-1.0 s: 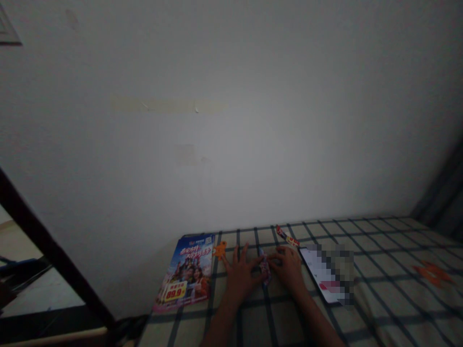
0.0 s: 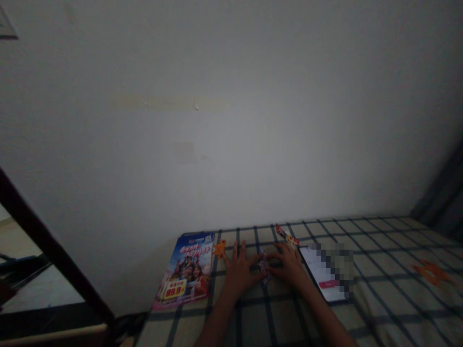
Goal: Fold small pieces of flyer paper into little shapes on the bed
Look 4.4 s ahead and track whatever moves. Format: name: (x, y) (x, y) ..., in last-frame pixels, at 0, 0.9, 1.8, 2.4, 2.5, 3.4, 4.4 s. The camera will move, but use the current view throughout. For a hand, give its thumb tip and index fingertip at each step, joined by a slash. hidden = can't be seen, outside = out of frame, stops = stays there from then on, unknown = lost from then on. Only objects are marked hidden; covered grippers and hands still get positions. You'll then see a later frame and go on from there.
right hand: (271, 268)/(268, 258) (277, 269)/(273, 268) (270, 263)/(268, 261) (271, 262)/(267, 258) (271, 262)/(266, 258) (270, 266)/(268, 260) (274, 276)/(270, 267)

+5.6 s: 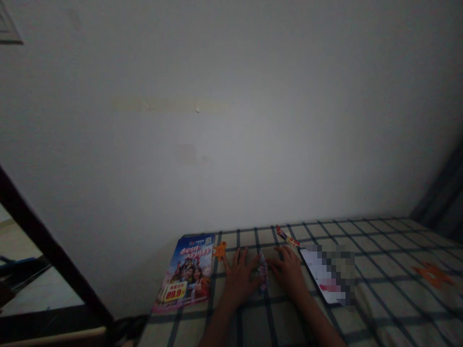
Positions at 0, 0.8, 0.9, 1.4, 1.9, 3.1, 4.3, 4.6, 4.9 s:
left hand: (265, 279)/(259, 256) (263, 274)/(263, 265) (262, 274)/(263, 266) (260, 275)/(263, 267) (261, 271)/(258, 259) (250, 265)/(251, 265) (244, 261)/(246, 254) (252, 263)/(250, 260) (254, 268)/(253, 263)

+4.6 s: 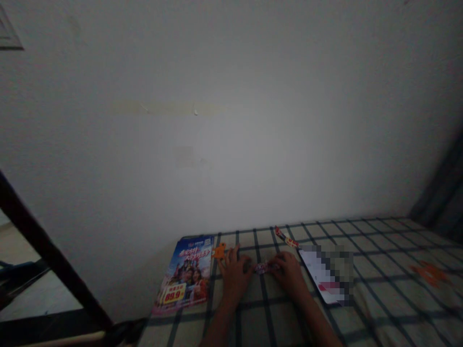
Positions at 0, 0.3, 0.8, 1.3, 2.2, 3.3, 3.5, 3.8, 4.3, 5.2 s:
purple folded paper piece: (261, 268) (262, 267) (261, 265) (261, 268) (264, 266) (251, 252) (257, 255) (261, 260) (269, 247) (267, 254)
red and yellow folded paper piece: (286, 238) (286, 238) (286, 238) (286, 238) (284, 238) (266, 267) stops
left hand: (251, 265)/(250, 261) (253, 270)/(252, 265) (248, 266)/(249, 260) (253, 270)/(254, 264) (252, 269)/(253, 261) (243, 253)/(244, 255) (246, 256)/(247, 257) (252, 259)/(253, 260) (255, 262)/(247, 246) (256, 268)/(258, 255)
right hand: (271, 269)/(269, 264) (274, 266)/(269, 261) (276, 269)/(271, 263) (274, 269)/(270, 263) (296, 245)/(292, 238) (276, 267)/(271, 267) (274, 261)/(269, 255) (270, 260)/(263, 253) (275, 252)/(276, 252) (273, 256)/(275, 259)

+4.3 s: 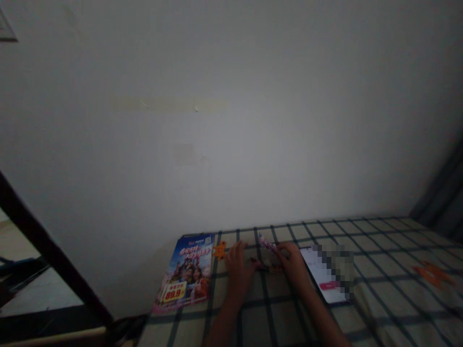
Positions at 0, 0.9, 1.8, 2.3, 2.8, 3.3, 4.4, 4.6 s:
left hand: (255, 261)/(247, 245) (256, 266)/(259, 253) stops

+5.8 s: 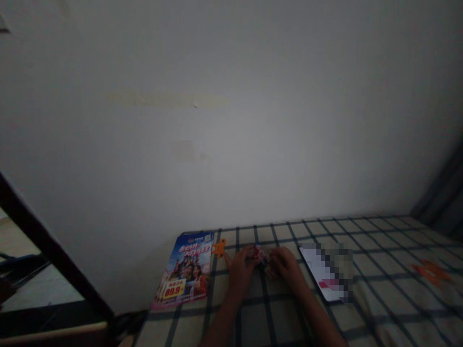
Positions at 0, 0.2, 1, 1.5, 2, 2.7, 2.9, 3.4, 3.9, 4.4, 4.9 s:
red and yellow folded paper piece: (267, 268) (267, 269) (267, 270) (268, 265) (266, 268) (267, 270) (267, 270) (267, 266) (266, 262) (266, 260) (267, 259)
left hand: (257, 258)/(254, 247) (258, 261)/(256, 248) (256, 265)/(259, 249) (261, 270)/(261, 247) (261, 269)/(259, 252) (262, 268)/(259, 254) (261, 268)/(260, 255) (261, 266)/(257, 256) (255, 263)/(257, 251) stops

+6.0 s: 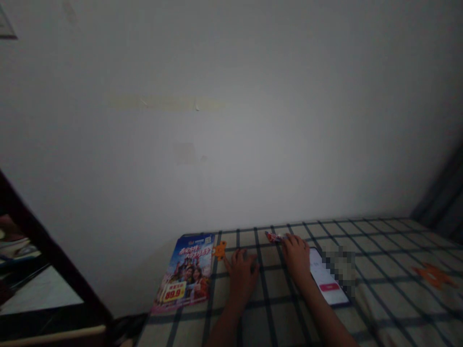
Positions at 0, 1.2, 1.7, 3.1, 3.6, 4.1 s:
blue and pink flyer sheet: (185, 273) (185, 273) (189, 271) (241, 269) (248, 271) (254, 270)
left hand: (255, 265)/(256, 256) (241, 267)/(239, 255) (235, 267)/(226, 254) (246, 270)/(252, 259) (245, 269)/(247, 259) (257, 310)/(258, 271)
right hand: (286, 246)/(282, 240) (269, 268)/(260, 263) (263, 269)/(255, 265) (266, 270)/(258, 261) (269, 269)/(263, 262) (271, 270)/(263, 259)

